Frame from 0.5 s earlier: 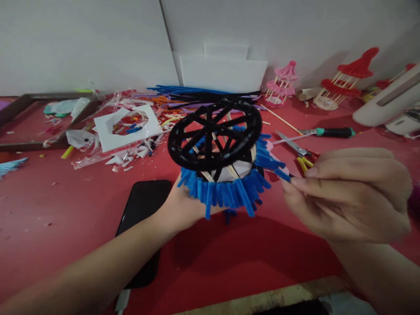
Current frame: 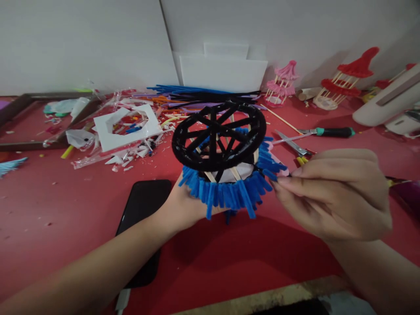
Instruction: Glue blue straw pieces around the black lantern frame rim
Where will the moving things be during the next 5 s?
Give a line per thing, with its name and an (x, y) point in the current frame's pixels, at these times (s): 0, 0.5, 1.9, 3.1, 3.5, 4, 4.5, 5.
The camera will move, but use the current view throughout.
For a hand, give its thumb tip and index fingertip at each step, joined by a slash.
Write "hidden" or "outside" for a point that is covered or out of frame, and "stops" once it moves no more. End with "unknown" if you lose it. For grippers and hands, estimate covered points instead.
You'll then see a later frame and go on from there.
black lantern frame with blue fringe: (223, 157) (219, 157) (183, 134) (184, 133) (183, 133) (182, 134) (179, 135) (178, 133)
left hand: (260, 213)/(222, 192) (253, 206)/(219, 189) (218, 163)/(199, 143) (219, 163)/(200, 144) (222, 164)/(199, 145) (218, 163)/(197, 140) (212, 160)/(197, 147) (212, 156)/(194, 144)
right hand: (273, 179)/(281, 186) (270, 180)/(273, 186) (223, 195)/(224, 197) (250, 204)/(248, 211) (263, 187)/(259, 189) (275, 198)/(262, 178) (297, 216)/(288, 214) (306, 154)/(289, 163)

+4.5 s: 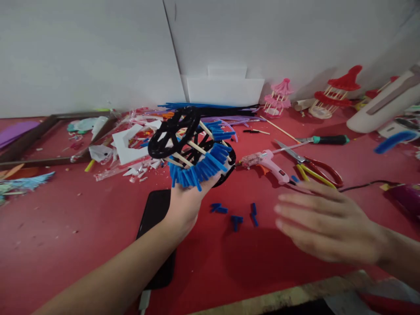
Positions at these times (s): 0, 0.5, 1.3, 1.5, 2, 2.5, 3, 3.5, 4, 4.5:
short blue straw piece: hidden hidden (284, 213) (294, 195) (276, 188) (251, 198) (239, 193) stops
left hand: (222, 170)/(207, 158) (221, 166)/(204, 155) (220, 167)/(205, 157) (221, 166)/(206, 153) (222, 168)/(206, 155) (221, 165)/(207, 157) (223, 167)/(206, 153) (223, 167)/(206, 149) (225, 165)/(207, 146) (225, 167)/(209, 148)
right hand: (298, 217)/(290, 215) (302, 162)/(288, 171) (279, 209)/(273, 169) (293, 188)/(274, 173) (273, 180)/(277, 195) (251, 197)/(258, 205) (255, 190)/(247, 182) (270, 205)/(270, 179) (273, 186)/(270, 166) (251, 200)/(250, 201)

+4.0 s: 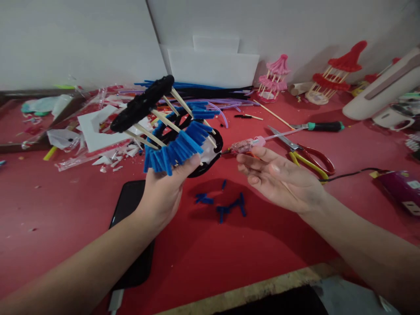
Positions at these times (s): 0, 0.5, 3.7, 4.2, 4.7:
right hand: (260, 176)/(258, 154) (236, 192)/(236, 193) (258, 177)/(259, 181) (261, 189)/(261, 198) (265, 186)/(262, 190)

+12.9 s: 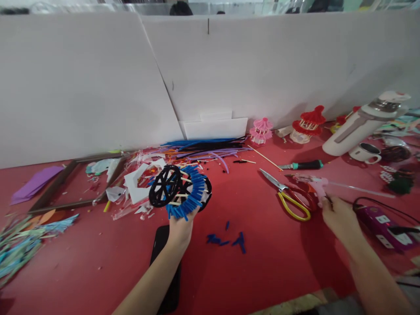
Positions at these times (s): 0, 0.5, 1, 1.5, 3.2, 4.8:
black lantern frame with blue fringe: (179, 190) (176, 189) (186, 195) (196, 201) (201, 213) (198, 214)
scissors with yellow and red handles: (285, 191) (285, 191) (285, 191) (285, 191) (282, 196) (259, 240)
bunch of blue straw offcuts: (227, 241) (219, 238) (212, 203) (207, 173) hidden hidden
right hand: (322, 197)/(317, 194) (221, 264)/(218, 224) (211, 174)/(210, 161) (227, 198)/(221, 200) (289, 210)/(293, 205) (256, 260)/(259, 260)

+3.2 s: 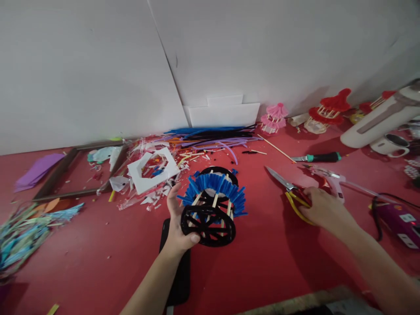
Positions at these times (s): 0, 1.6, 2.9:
black lantern frame with blue fringe: (211, 207) (207, 207) (220, 203)
scissors with yellow and red handles: (292, 189) (273, 236) (278, 196)
left hand: (198, 235)/(183, 187) (180, 235)/(186, 200) (185, 200)/(208, 199)
right hand: (300, 203)/(305, 199) (271, 257)/(272, 256) (284, 205)/(287, 201)

